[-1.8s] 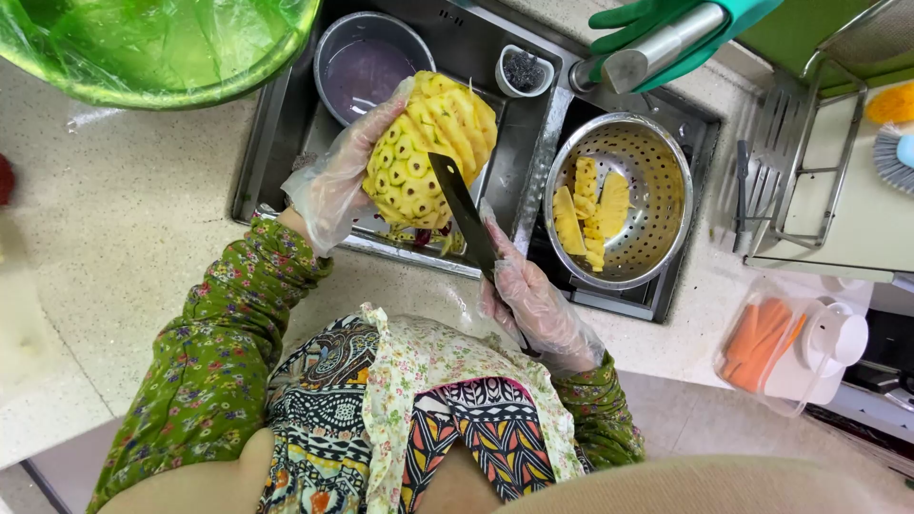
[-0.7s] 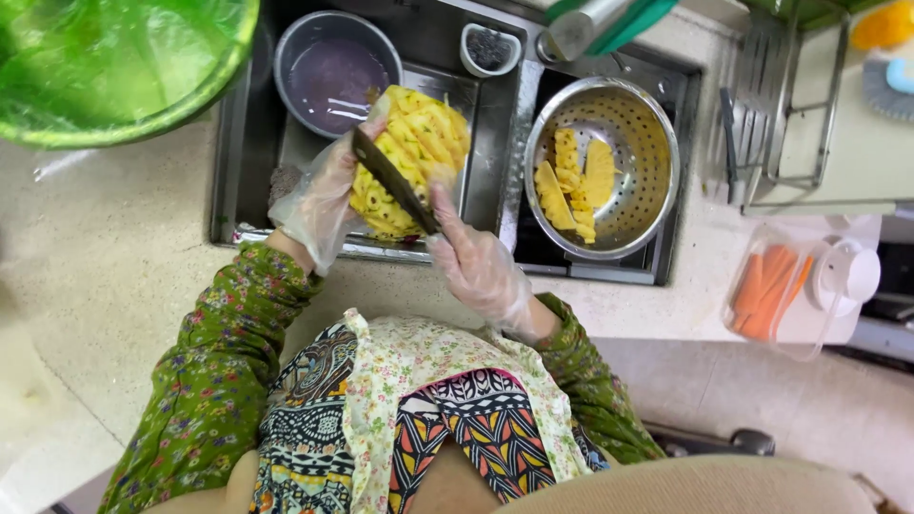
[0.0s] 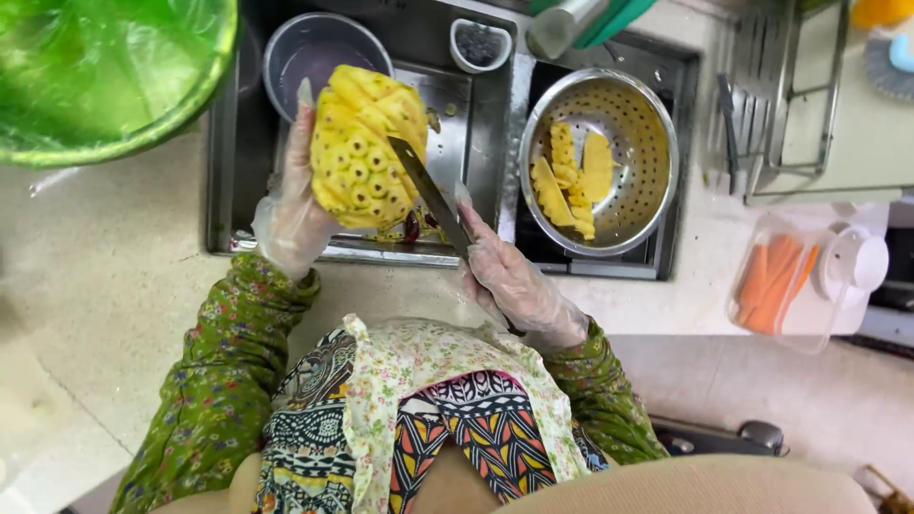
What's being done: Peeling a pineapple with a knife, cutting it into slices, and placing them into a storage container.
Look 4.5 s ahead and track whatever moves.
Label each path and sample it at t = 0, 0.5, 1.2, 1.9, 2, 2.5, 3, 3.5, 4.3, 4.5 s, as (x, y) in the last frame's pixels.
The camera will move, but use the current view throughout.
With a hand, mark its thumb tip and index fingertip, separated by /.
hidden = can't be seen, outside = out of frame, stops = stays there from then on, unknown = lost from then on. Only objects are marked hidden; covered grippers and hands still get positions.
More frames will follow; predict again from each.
peeled pineapple: (367, 147) (389, 167) (393, 148) (386, 178) (393, 178) (372, 170) (400, 184) (381, 154) (390, 186) (393, 189)
black kitchen knife: (440, 208) (418, 182) (405, 202) (406, 173) (413, 170) (418, 198) (425, 156) (420, 212) (443, 198) (439, 193)
left hand: (300, 101)/(360, 90) (347, 112)/(385, 108) (336, 108)/(383, 100) (354, 138)/(405, 132) (356, 138)/(414, 140) (338, 132)/(370, 109) (355, 120)/(391, 134) (328, 142)/(370, 124) (356, 180)/(375, 132) (365, 183)/(380, 135)
right hand: (472, 257)/(462, 207) (448, 229)/(432, 185) (430, 247)/(440, 185) (428, 234)/(436, 171) (431, 229)/(435, 172) (452, 246)/(437, 196) (461, 216)/(441, 173) (444, 259)/(454, 199) (473, 246)/(462, 197) (471, 237)/(445, 189)

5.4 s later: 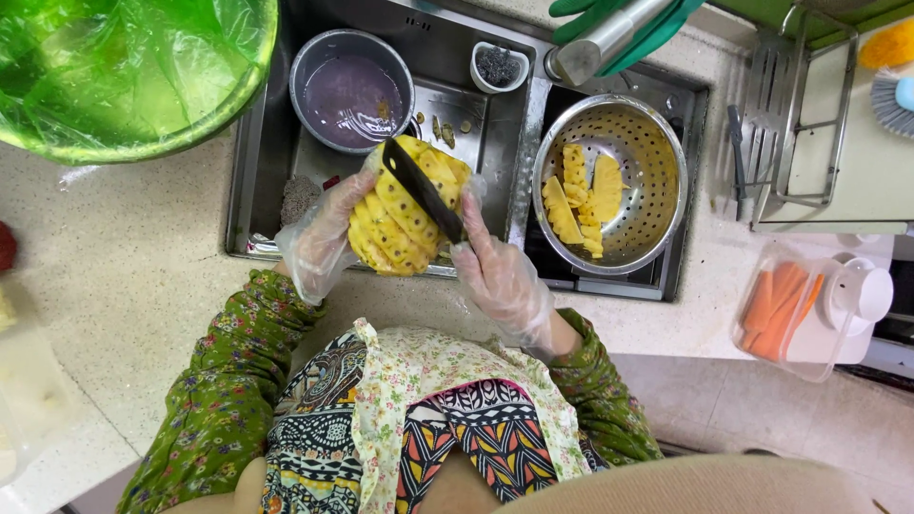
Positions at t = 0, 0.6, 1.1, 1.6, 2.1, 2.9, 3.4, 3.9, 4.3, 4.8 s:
peeled pineapple: (407, 207) (412, 206) (423, 224) (422, 217) (421, 212) (468, 193) (425, 183) (425, 170) (422, 154) (412, 145)
black kitchen knife: (436, 204) (475, 205) (467, 162) (452, 195) (505, 144) (491, 299) (499, 158) (494, 213) (475, 202) (456, 220)
left hand: (362, 171)/(409, 166) (386, 181)/(415, 163) (396, 191)/(428, 188) (401, 191)/(429, 180) (386, 173)/(436, 169) (464, 217)/(448, 122) (375, 145)/(422, 134) (365, 128)/(418, 117) (368, 120)/(421, 113) (351, 112)/(418, 105)
right hand: (460, 250)/(476, 189) (510, 243)/(483, 205) (502, 208)/(469, 185) (484, 257)/(486, 238) (525, 185)/(505, 152) (520, 213)/(470, 198) (500, 222)/(492, 185) (508, 269)/(479, 213) (496, 256)/(476, 212) (486, 262)/(466, 211)

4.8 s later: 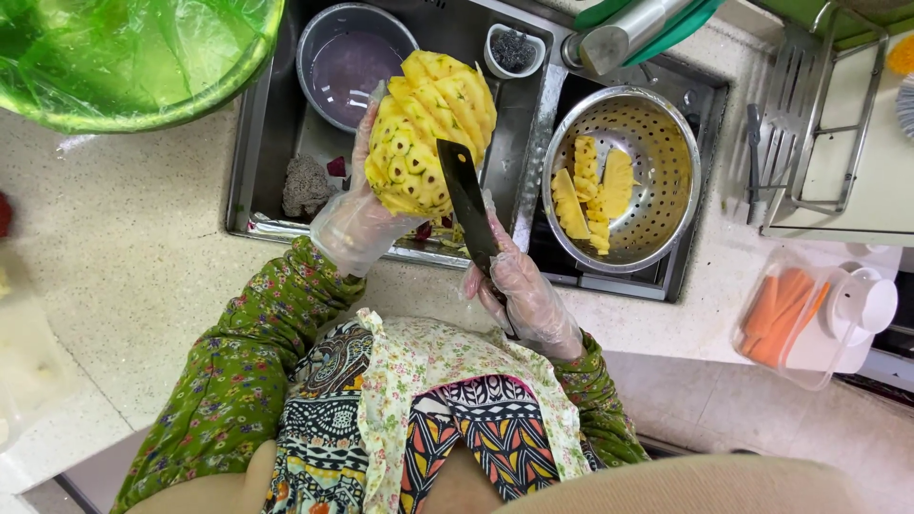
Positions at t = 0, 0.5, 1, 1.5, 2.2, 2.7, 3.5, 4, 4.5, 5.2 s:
peeled pineapple: (427, 133) (421, 135) (401, 105) (430, 134) (427, 139) (432, 157) (441, 147) (429, 136) (426, 155) (417, 164)
black kitchen knife: (470, 214) (446, 172) (437, 216) (412, 171) (468, 207) (450, 171) (436, 200) (409, 167) (464, 183) (466, 201)
left hand: (364, 96)/(435, 90) (364, 97)/(432, 87) (324, 81)/(405, 57) (366, 103)/(438, 95) (382, 108)/(426, 97) (403, 123)/(436, 118) (398, 119)/(432, 101) (382, 109)/(428, 98) (340, 124)/(431, 113) (372, 131)/(413, 120)
right hand: (501, 260)/(480, 205) (476, 233)/(460, 179) (459, 266)/(484, 205) (446, 231)/(458, 173) (496, 258)/(484, 208) (476, 228)/(468, 182) (465, 246)/(478, 185) (440, 221)/(460, 164) (477, 237)/(479, 201) (499, 244)/(475, 197)

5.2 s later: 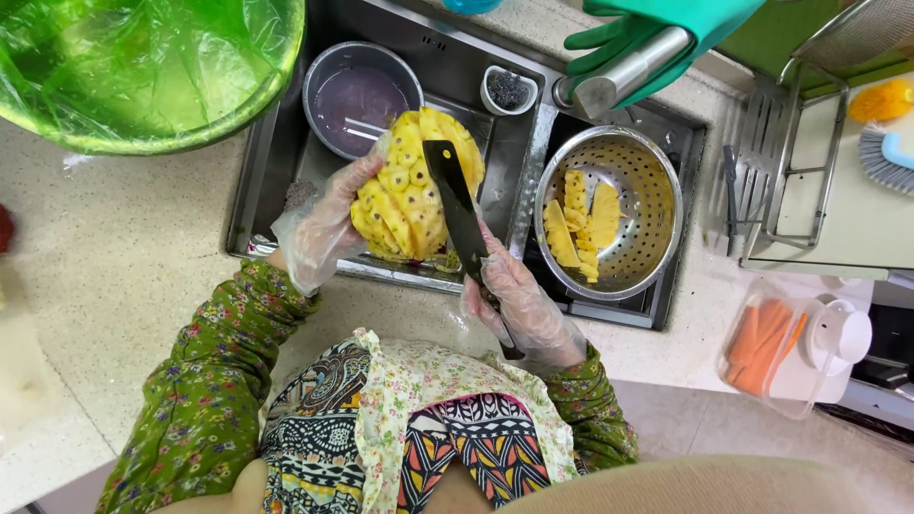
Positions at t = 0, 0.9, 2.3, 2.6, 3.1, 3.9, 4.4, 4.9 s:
peeled pineapple: (414, 186) (429, 177) (409, 192) (415, 189) (416, 203) (428, 204) (426, 208) (429, 200)
black kitchen knife: (461, 220) (451, 227) (450, 204) (449, 234) (418, 188) (474, 204) (473, 221) (457, 217)
left hand: (374, 154)/(411, 146) (381, 161)/(422, 152) (360, 170)/(403, 162) (375, 165)/(416, 159) (381, 169)/(420, 167) (404, 187)/(430, 173) (410, 195)/(424, 157) (406, 184)/(431, 180)
right hand: (492, 261)/(469, 217) (471, 278)/(489, 224) (481, 263)/(485, 209) (475, 284)/(487, 230) (455, 246)/(468, 192) (505, 263)/(500, 212) (500, 268)/(487, 224) (484, 267)/(507, 207)

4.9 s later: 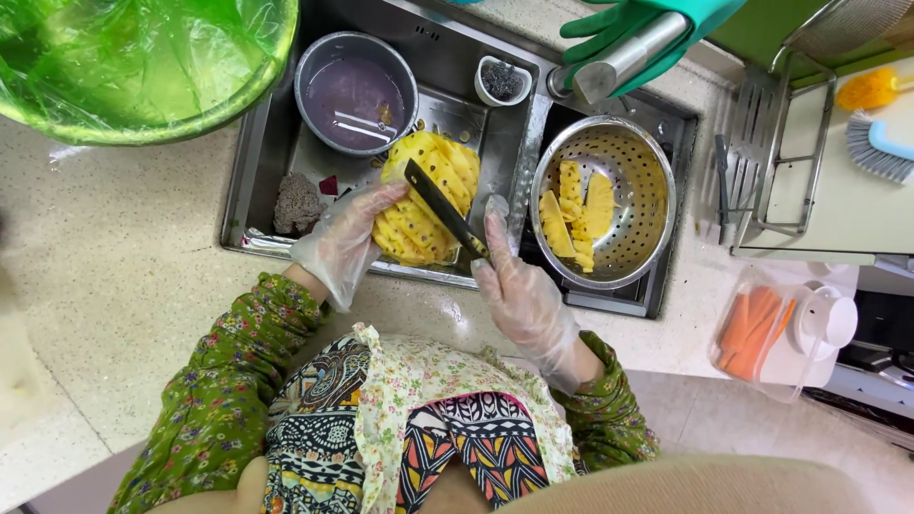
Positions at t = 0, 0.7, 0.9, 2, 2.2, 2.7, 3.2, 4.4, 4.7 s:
peeled pineapple: (424, 200) (430, 207) (435, 206) (449, 208) (449, 207) (441, 204) (466, 215) (461, 201) (466, 199)
black kitchen knife: (453, 218) (423, 158) (426, 165) (467, 176) (463, 170) (453, 201) (463, 116) (494, 127) (490, 125)
left hand: (401, 184)/(425, 180) (417, 192)/(437, 185) (415, 191)/(438, 182) (438, 223)/(437, 154) (441, 218)/(427, 149) (438, 215)/(415, 141) (475, 234)/(441, 137) (406, 162)/(462, 150) (455, 184)/(449, 133)
right hand: (481, 268)/(503, 207) (457, 212)/(471, 160) (469, 221)/(474, 158) (491, 217)/(475, 175) (506, 247)/(504, 216) (491, 257)/(505, 194) (494, 182)/(496, 144) (533, 205)/(477, 192) (524, 213)/(464, 193)

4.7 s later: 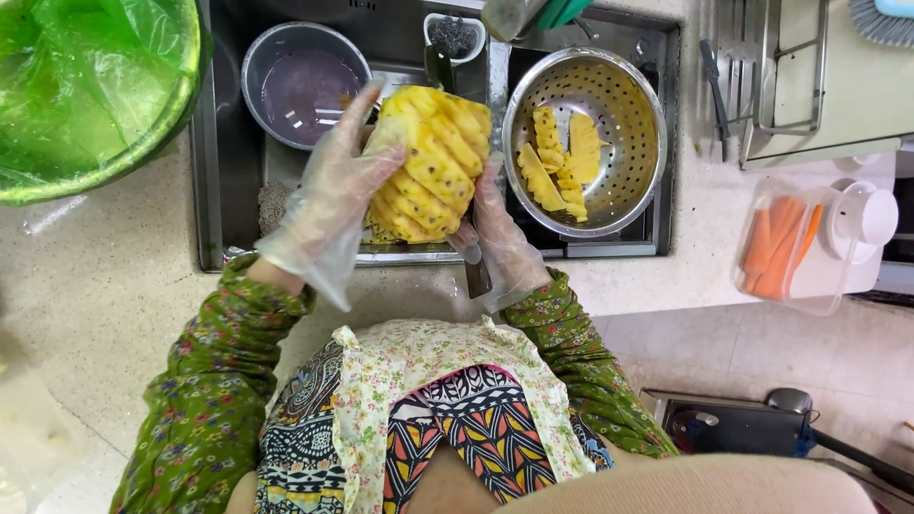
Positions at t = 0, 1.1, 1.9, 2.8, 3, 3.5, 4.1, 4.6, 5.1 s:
peeled pineapple: (428, 163) (367, 141) (331, 109) (358, 141) (374, 161) (373, 149) (363, 165) (366, 160) (370, 161)
black kitchen knife: (441, 74) (399, 190) (398, 206) (413, 205) (391, 180) (401, 217) (402, 197) (421, 205) (406, 204)
left hand: (402, 150)/(398, 93) (299, 108)/(364, 84) (252, 91)/(323, 54) (309, 99)/(352, 86) (338, 115)/(379, 109) (327, 112)/(364, 100) (259, 118)/(382, 112) (306, 119)/(363, 111) (312, 125)/(371, 116)
right hand: (496, 167)/(430, 156) (440, 228)/(413, 182) (431, 252)/(444, 188) (446, 246)/(436, 197) (428, 225)/(418, 179) (436, 265)/(445, 200) (425, 255)/(420, 188) (458, 242)/(437, 193) (446, 254)/(452, 187)

